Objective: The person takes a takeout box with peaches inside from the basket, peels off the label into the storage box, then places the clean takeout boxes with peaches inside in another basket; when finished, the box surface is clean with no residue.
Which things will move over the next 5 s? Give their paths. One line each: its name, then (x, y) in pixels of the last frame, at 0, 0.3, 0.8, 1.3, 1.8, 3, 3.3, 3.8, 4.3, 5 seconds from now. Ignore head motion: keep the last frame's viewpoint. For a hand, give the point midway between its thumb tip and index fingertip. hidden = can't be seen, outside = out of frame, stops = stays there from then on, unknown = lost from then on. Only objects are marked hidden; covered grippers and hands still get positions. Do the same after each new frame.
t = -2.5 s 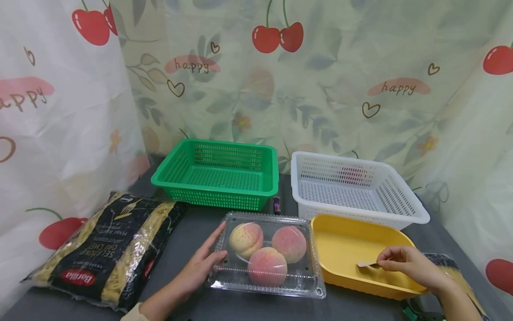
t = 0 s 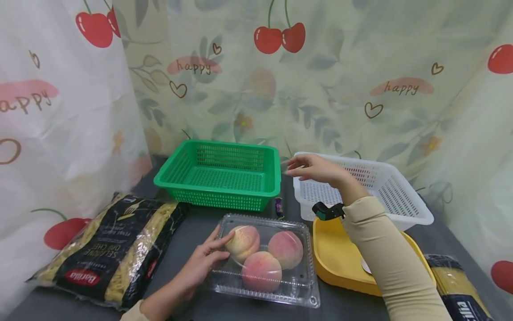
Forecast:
clear plastic takeout box with three peaches: (263, 259) (263, 259) (263, 259) (263, 259) (260, 261) (234, 268) (223, 258) (219, 229) (213, 186) (218, 161)
left hand: (234, 237) (234, 240) (234, 240) (231, 242) (226, 244) (194, 243) (180, 232) (168, 210) (167, 174) (182, 146)
right hand: (285, 170) (277, 167) (269, 175) stops

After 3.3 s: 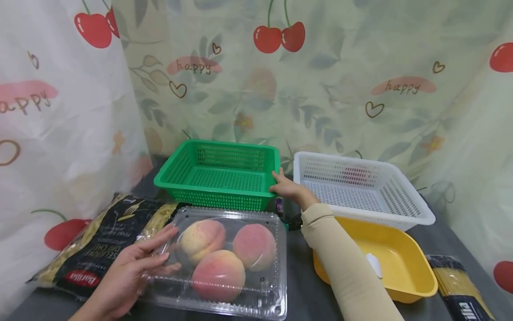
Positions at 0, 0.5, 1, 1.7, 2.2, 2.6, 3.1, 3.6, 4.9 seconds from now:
clear plastic takeout box with three peaches: (222, 259) (217, 230) (212, 187) (216, 162) (214, 158) (221, 158) (222, 161) (225, 166) (228, 172)
left hand: (179, 233) (167, 211) (166, 175) (181, 147) (186, 142) (194, 141) (201, 143) (203, 150) (204, 159)

